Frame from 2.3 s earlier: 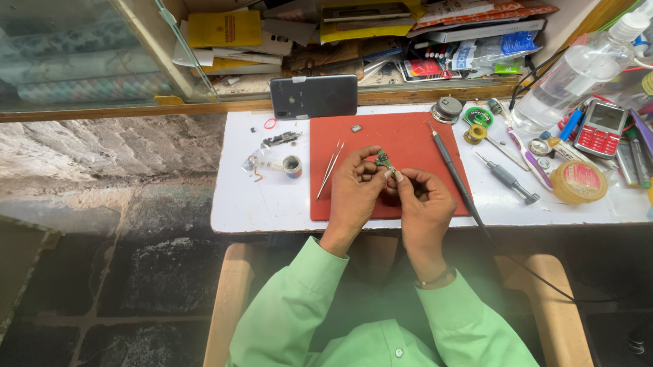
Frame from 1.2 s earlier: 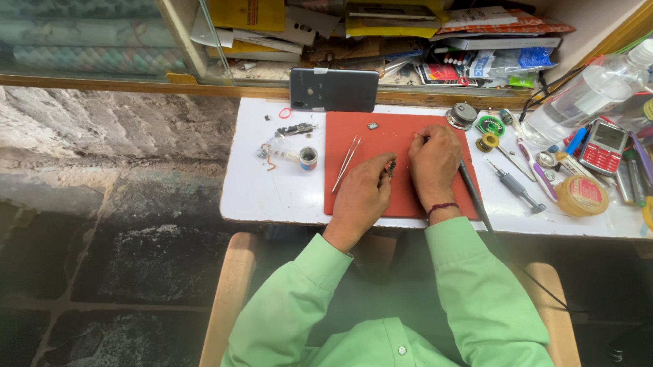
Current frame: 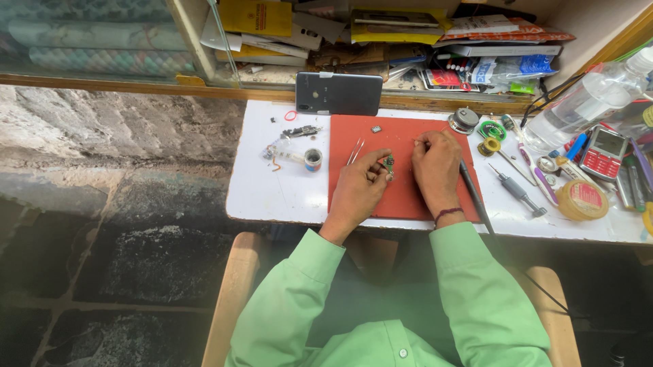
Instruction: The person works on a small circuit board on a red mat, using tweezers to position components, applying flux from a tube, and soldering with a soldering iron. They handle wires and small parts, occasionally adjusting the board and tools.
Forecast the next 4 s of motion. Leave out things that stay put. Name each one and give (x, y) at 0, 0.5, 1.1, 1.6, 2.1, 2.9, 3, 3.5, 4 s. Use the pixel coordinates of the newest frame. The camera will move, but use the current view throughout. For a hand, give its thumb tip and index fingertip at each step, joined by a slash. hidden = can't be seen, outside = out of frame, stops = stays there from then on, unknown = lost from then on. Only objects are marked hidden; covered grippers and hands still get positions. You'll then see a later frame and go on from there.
small green circuit board: (388, 165) (392, 165) (403, 171) stops
thin small metal blade: (420, 142) (425, 168) (414, 180) stops
left hand: (386, 173)/(390, 152) (393, 174)/(393, 150) (400, 182)/(405, 159) stops
right hand: (420, 142)/(421, 142) (430, 172)/(431, 171) (423, 185)/(425, 179) stops

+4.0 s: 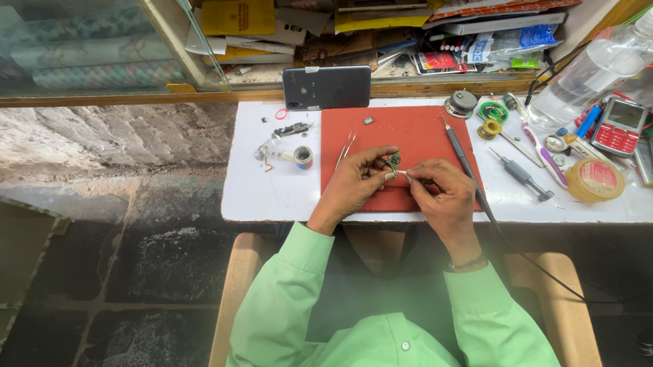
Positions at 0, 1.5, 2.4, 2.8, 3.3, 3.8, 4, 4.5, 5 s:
left hand: (391, 175)/(397, 151) (389, 168)/(389, 143) (399, 161)/(387, 148) (392, 158)/(383, 149) (391, 162)/(391, 156) (385, 159)/(386, 157) (385, 160)/(386, 157) unknown
right hand: (413, 178)/(410, 171) (417, 169)/(419, 166) (411, 159)/(413, 157) (409, 159)/(412, 158) (405, 157)/(407, 156) (417, 171)/(420, 169) stops

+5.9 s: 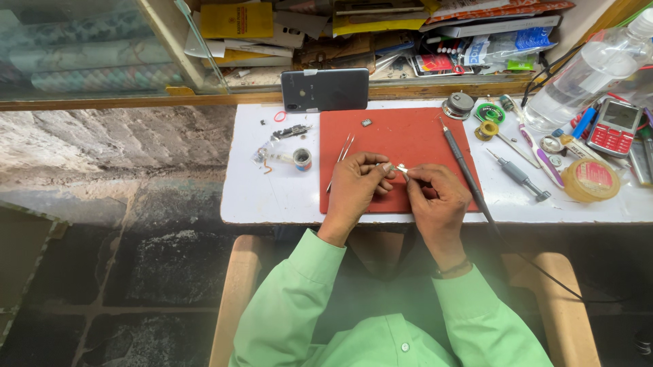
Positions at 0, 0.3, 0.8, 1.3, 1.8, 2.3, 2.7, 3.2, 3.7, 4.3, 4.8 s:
small green circuit board: (392, 167) (392, 168) (381, 164) (376, 163) (372, 161) (386, 172) stops
thin small metal blade: (402, 170) (401, 171) (405, 147) (408, 128) (403, 131) (401, 182) (395, 184) (394, 183) (395, 182) stops
left hand: (386, 164)/(388, 161) (386, 164)/(388, 161) (377, 160)/(378, 149) (374, 159)/(373, 150) (370, 156)/(372, 145) (384, 163)/(386, 156) stops
right hand: (411, 177)/(410, 172) (410, 177)/(409, 171) (417, 138)/(423, 133) (413, 126)/(414, 127) (407, 131)/(408, 130) (410, 187)/(410, 180) (406, 188)/(405, 181) stops

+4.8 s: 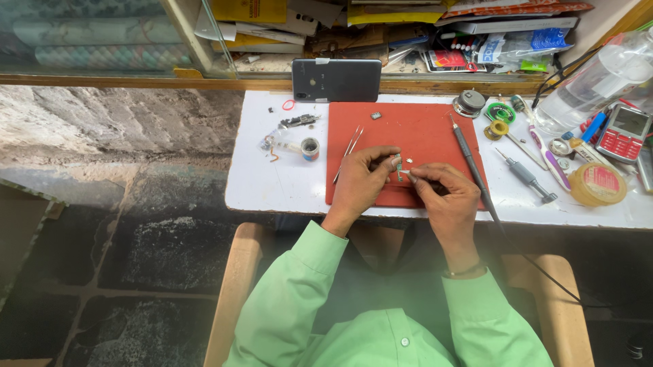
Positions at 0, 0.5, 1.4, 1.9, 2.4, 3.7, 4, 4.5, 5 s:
small green circuit board: (398, 166) (398, 166) (398, 167) (397, 167) (397, 167) (393, 157) (394, 156) (398, 148) (366, 201)
thin small metal blade: (405, 171) (406, 172) (409, 173) (409, 173) (408, 178) (479, 119) stops
left hand: (398, 159)/(400, 151) (398, 158)/(400, 152) (398, 159)/(399, 152) (397, 159)/(399, 152) (397, 160)/(399, 152) (389, 152)/(387, 145) (389, 153)/(387, 145) (390, 145)/(389, 138) (359, 197)/(357, 190)
right hand: (416, 178)/(414, 170) (417, 178)/(414, 170) (416, 178)/(414, 170) (415, 178)/(414, 171) (414, 182)/(411, 175) (476, 121)/(481, 117) (489, 115)/(492, 111) (549, 125)/(552, 116) outside

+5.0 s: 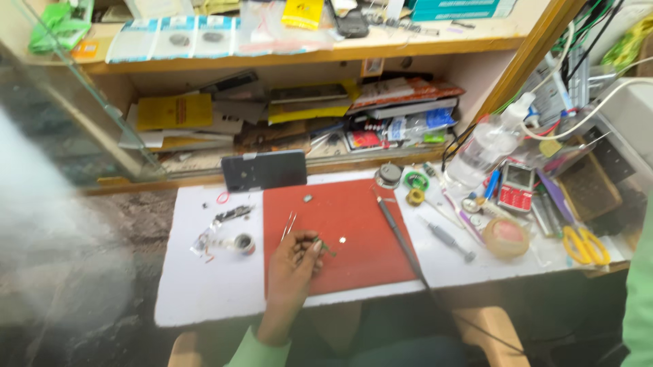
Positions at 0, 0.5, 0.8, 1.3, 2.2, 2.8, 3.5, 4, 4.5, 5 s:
small green circuit board: (324, 249) (294, 327) (298, 342) (328, 242) (343, 199) stops
left hand: (317, 246)/(315, 238) (289, 327)/(286, 314) (291, 334)/(289, 323) (321, 239)/(321, 229) (340, 197)/(337, 187) stops
right hand: (594, 126)/(599, 118) (573, 128)/(576, 120) (576, 133)/(579, 125) (516, 184)/(518, 171) (365, 197)/(363, 194) (365, 200)/(362, 203) (363, 200)/(361, 204) stops

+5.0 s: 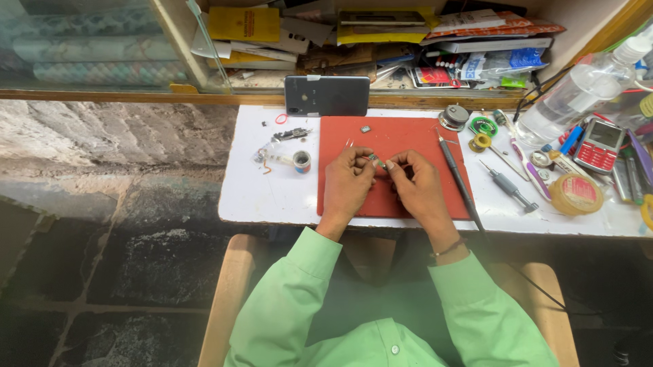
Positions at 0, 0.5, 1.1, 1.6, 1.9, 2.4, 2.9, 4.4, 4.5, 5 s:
thin small metal blade: (450, 142) (450, 142) (450, 142) (450, 142) (447, 141) (440, 151) (379, 183) (356, 174) (354, 173) (362, 184)
small blue-labelled flux container: (302, 161) (302, 161) (302, 161) (302, 161) (302, 161) (302, 161) (302, 161) (348, 176) stops
left hand: (375, 161)/(373, 153) (373, 160)/(371, 154) (374, 160)/(373, 153) (374, 160)/(375, 153) (375, 162)/(376, 156) (388, 167)/(381, 152) (390, 173)/(386, 173) (350, 186)/(351, 163) (349, 187)/(352, 164) (342, 184)/(350, 164)
right hand: (389, 163)/(389, 168) (391, 166)/(390, 168) (396, 156)/(401, 155) (460, 131)/(463, 127) (459, 142)/(460, 140) (459, 154)/(454, 150) (401, 183)/(396, 176) (372, 174)/(370, 166) (373, 176)/(369, 168) (376, 184)/(372, 180)

